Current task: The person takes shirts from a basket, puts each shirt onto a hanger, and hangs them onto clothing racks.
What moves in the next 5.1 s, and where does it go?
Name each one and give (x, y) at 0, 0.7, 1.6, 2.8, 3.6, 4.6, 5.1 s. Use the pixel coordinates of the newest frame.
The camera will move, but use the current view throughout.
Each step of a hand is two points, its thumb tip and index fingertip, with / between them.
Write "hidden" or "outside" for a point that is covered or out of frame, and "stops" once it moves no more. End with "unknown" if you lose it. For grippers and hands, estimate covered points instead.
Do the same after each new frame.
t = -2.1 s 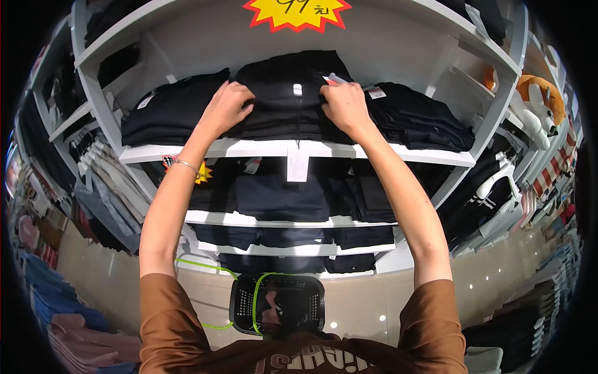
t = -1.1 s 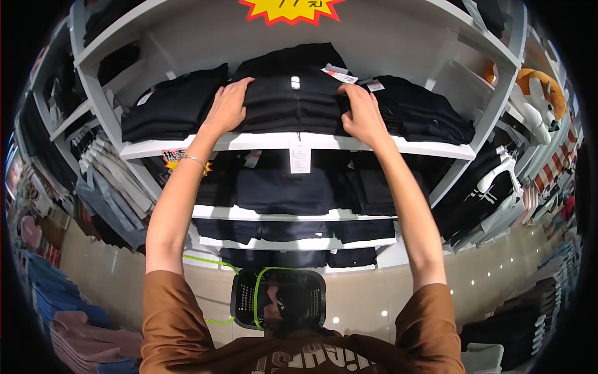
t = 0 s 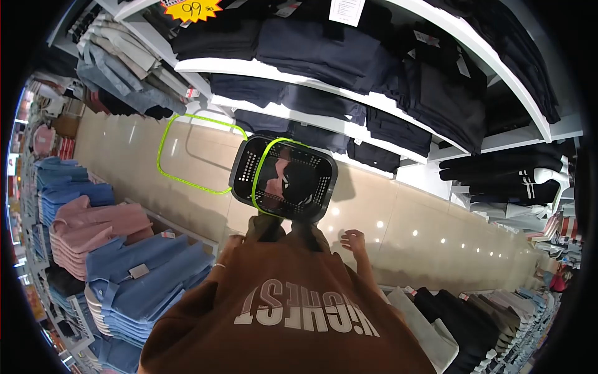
black shopping basket with green handles: (284, 180) (267, 174) (276, 175) (276, 175) (277, 177) (337, 203) (372, 213)
black polo shirt with white stripes: (299, 181) (277, 175) (284, 175) (284, 175) (286, 177) (341, 205) (372, 213)
left hand: (244, 241)/(244, 240) (159, 162)/(147, 159) (170, 174)/(172, 176) (155, 155)/(156, 151) (165, 147)/(162, 150) (238, 123)/(233, 122) (292, 135)/(288, 133)
right hand: (347, 234)/(345, 232) (263, 233)/(262, 232) (232, 238)/(234, 237) (183, 208)/(185, 207) (155, 169)/(164, 166) (197, 178)/(199, 187) (248, 198)/(248, 208)

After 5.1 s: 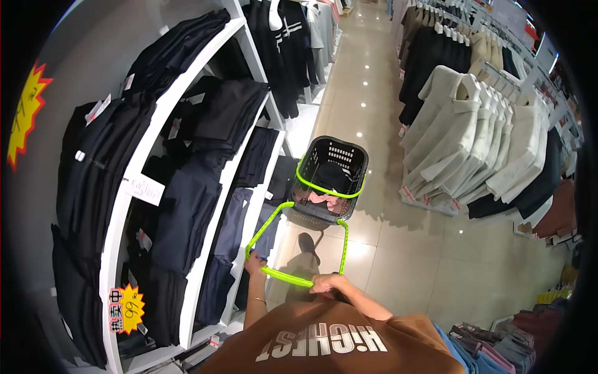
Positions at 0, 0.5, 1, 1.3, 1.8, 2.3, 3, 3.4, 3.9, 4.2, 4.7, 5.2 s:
black shopping basket with green handles: (330, 179) (330, 157) (330, 147) (334, 144) (341, 145) (348, 125) (354, 101) (354, 95) (353, 79) (352, 76) (353, 71) (359, 65)
black polo shirt with white stripes: (331, 179) (331, 159) (332, 149) (336, 145) (344, 140) (347, 127) (353, 105) (353, 99) (351, 82) (350, 78) (353, 75) (360, 70)
left hand: (256, 252)/(255, 255) (257, 200)/(258, 200) (255, 176)/(254, 177) (266, 138)/(268, 145) (334, 99)/(322, 100) (344, 88)/(333, 88) (334, 141)/(323, 147) (342, 133)/(332, 141) (337, 104)/(331, 111) (332, 91)/(327, 95) (324, 71)/(323, 73) (330, 64)/(331, 70)
right hand: (311, 292)/(322, 292) (314, 243)/(321, 243) (314, 203)/(311, 204) (324, 172)/(321, 175) (369, 112)/(368, 112) (378, 99)/(378, 99) (369, 156)/(366, 155) (367, 149)/(364, 151) (358, 116)/(359, 119) (349, 106)/(354, 108) (345, 92)/(348, 96) (348, 69)/(348, 72)

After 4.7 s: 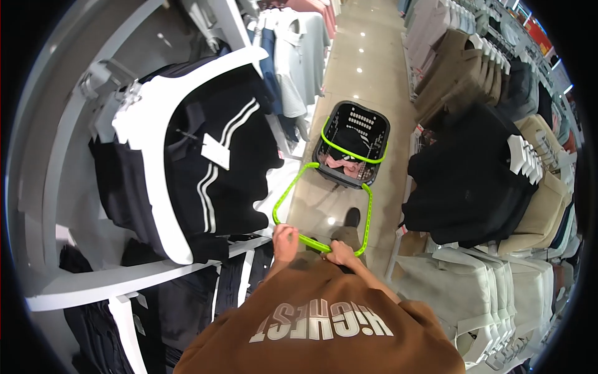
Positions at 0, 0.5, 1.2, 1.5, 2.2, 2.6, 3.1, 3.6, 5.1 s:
black shopping basket with green handles: (352, 144) (366, 121) (371, 101) (373, 90) (384, 80) (380, 81) (364, 105) (352, 134) (329, 171)
black polo shirt with white stripes: (351, 144) (362, 128) (366, 111) (370, 107) (382, 95) (377, 97) (362, 116) (349, 141) (329, 174)
left hand: (296, 230)/(293, 233) (312, 180)/(313, 185) (321, 132)/(324, 141) (326, 118)/(329, 127) (358, 119)/(361, 124) (347, 116)/(351, 123) (325, 150)/(327, 156) (307, 225)/(310, 232) (360, 214)/(361, 217)
right hand: (327, 255)/(332, 250) (339, 208)/(339, 204) (358, 175)/(351, 172) (365, 154)/(359, 156) (377, 151)/(372, 152) (370, 145)/(367, 145) (356, 181)/(353, 180) (359, 173)/(357, 173) (371, 151)/(370, 151)

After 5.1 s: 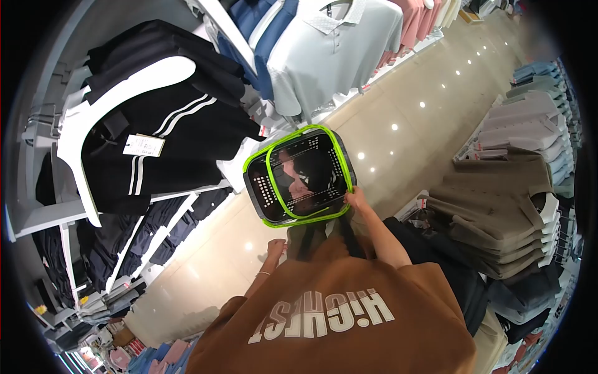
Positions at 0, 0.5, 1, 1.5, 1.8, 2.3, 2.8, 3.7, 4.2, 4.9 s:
black shopping basket with green handles: (299, 176) (298, 177) (301, 176) (307, 173) (311, 173) (310, 174) (300, 177) stops
black polo shirt with white stripes: (313, 170) (313, 170) (313, 170) (313, 170) (313, 165) (319, 169) (325, 167) (294, 202) (289, 203) (262, 211)
left hand: (285, 240)/(285, 241) (278, 232)/(281, 233) (305, 196)/(306, 197) (321, 180)/(320, 180) (324, 173)/(321, 168) (319, 159)/(319, 161) (313, 171)/(313, 174) (354, 253)/(355, 261) (202, 223)/(195, 215) (201, 195)/(196, 183)
right hand: (345, 193)/(346, 192) (347, 195)/(351, 191) (350, 194)/(352, 192) (348, 195)/(358, 189) (348, 196)/(358, 187) (346, 199)/(357, 192) (336, 230)/(338, 225) (315, 195)/(297, 202) (288, 180)/(270, 186) (281, 180)/(271, 185)

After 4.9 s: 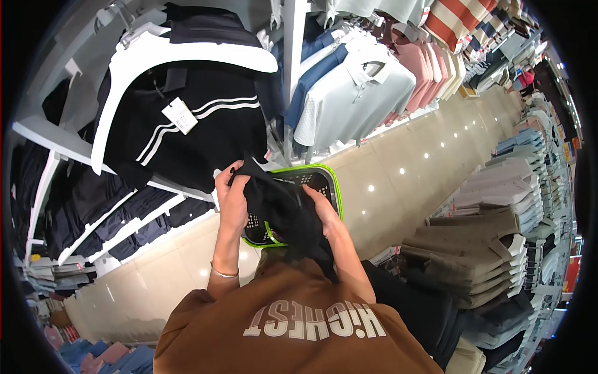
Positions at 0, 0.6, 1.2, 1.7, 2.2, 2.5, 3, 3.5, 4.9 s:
black polo shirt with white stripes: (285, 208) (271, 183) (272, 193) (309, 183) (310, 178) (305, 185) (281, 203) (221, 231) (182, 224)
white plastic hanger: (137, 56) (137, 56) (137, 56) (137, 56) (137, 56) (137, 56) (137, 56) (137, 56) (274, 166)
left hand: (243, 172)/(238, 162) (246, 164)/(261, 151) (209, 179)/(218, 164) (296, 200)/(286, 177) (273, 178)/(280, 154) (265, 181)/(271, 160) (234, 221)/(236, 205) (168, 228)/(176, 204) (158, 204)/(155, 214)
right hand: (304, 187)/(291, 191) (295, 205)/(300, 189) (326, 186)/(322, 180) (320, 170)/(307, 164) (337, 147)/(340, 134) (326, 160)/(336, 154) (314, 165)/(320, 153) (260, 218)/(259, 209) (287, 193)/(291, 174)

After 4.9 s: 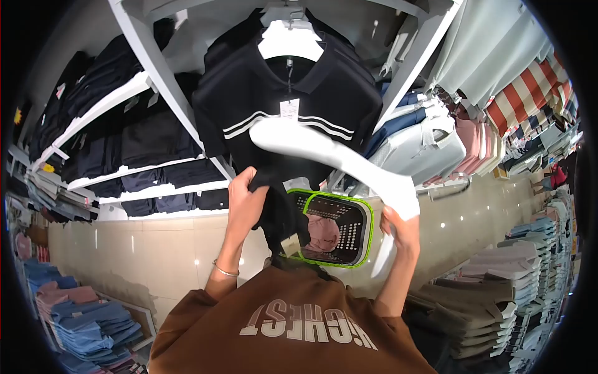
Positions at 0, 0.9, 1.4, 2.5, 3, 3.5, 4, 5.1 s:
black polo shirt with white stripes: (278, 206) (334, 161) (348, 212) (329, 194) (323, 201) (350, 194) (373, 201) (369, 225)
white plastic hanger: (385, 187) (369, 214) (386, 211) (332, 173) (316, 174) (325, 155) (332, 171) (378, 193)
left hand: (266, 179)/(256, 186) (404, 222)/(434, 185) (380, 215)/(380, 193) (330, 183)/(328, 161) (306, 185)/(303, 167) (322, 171)/(317, 157) (331, 189)/(329, 170) (331, 208)/(332, 179)
right hand: (384, 210)/(386, 197) (363, 207)/(374, 187) (377, 225)/(380, 207) (366, 203)/(385, 189) (388, 199)/(395, 195) (395, 220)/(406, 206) (372, 270)/(373, 247) (402, 226)/(409, 208)

